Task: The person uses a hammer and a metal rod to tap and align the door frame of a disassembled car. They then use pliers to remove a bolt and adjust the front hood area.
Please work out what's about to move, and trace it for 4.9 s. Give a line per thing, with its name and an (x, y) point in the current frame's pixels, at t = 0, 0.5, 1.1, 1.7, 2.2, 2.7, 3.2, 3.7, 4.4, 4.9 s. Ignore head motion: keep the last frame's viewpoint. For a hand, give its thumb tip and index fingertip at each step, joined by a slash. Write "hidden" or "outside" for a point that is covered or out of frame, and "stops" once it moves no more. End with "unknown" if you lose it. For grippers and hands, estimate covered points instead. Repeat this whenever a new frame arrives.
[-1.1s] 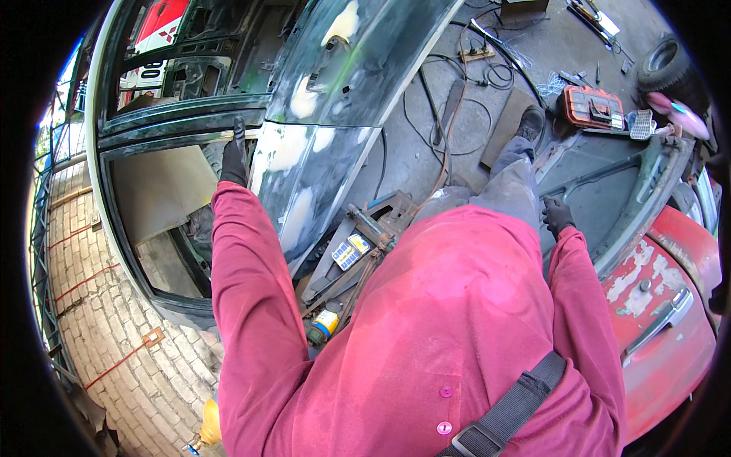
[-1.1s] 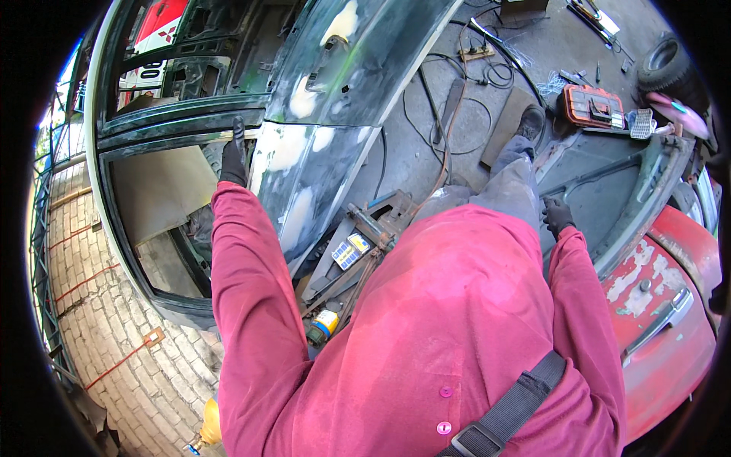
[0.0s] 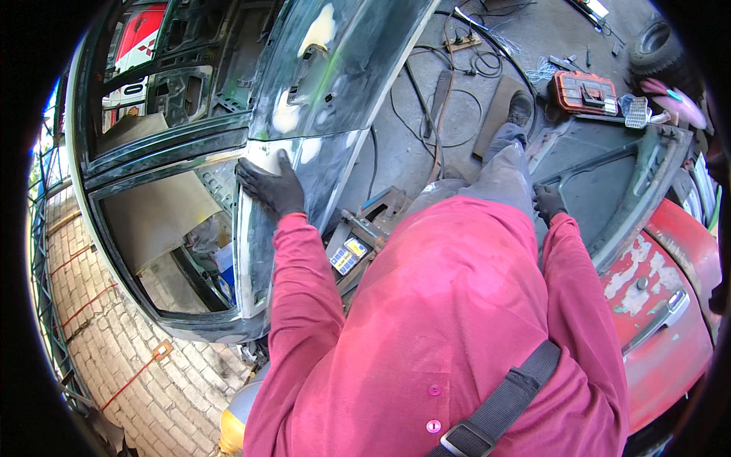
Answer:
left hand: (283, 152)/(242, 159) (361, 169)/(336, 151) (373, 133)/(344, 116) outside outside outside unknown
right hand: (534, 182)/(532, 189) (545, 170)/(544, 180) (553, 168)/(555, 174) (549, 115)/(549, 124) (581, 55)/(577, 65) (615, 49)/(606, 46) (635, 31)/(631, 34) outside unknown

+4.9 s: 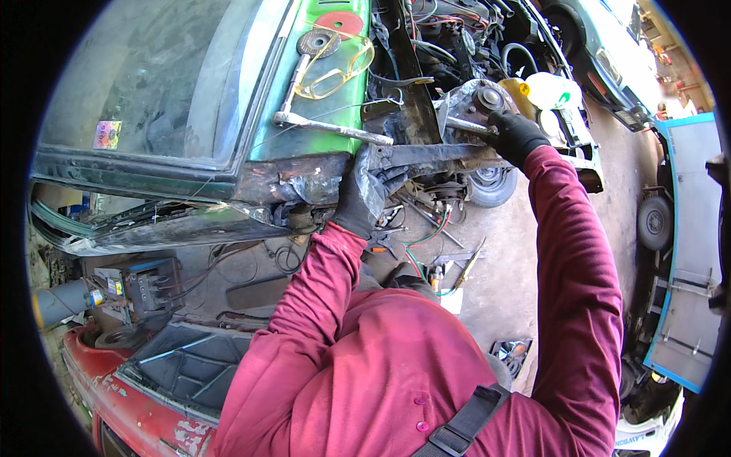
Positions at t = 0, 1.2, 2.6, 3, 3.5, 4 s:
metal hammer with ribbed steel handle: (475, 128) (427, 256) (507, 140) (490, 126) (487, 124) (500, 129)
left hand: (361, 145)/(384, 144) (369, 156)/(382, 146) (362, 161)/(377, 154) (351, 235)/(358, 229) (354, 222)/(353, 210) (396, 234)/(391, 220)
right hand: (487, 136)/(492, 124) (422, 262)/(419, 257) (519, 179)/(520, 150) (521, 146)/(513, 131) (516, 140)/(516, 121) (464, 275)/(471, 256)

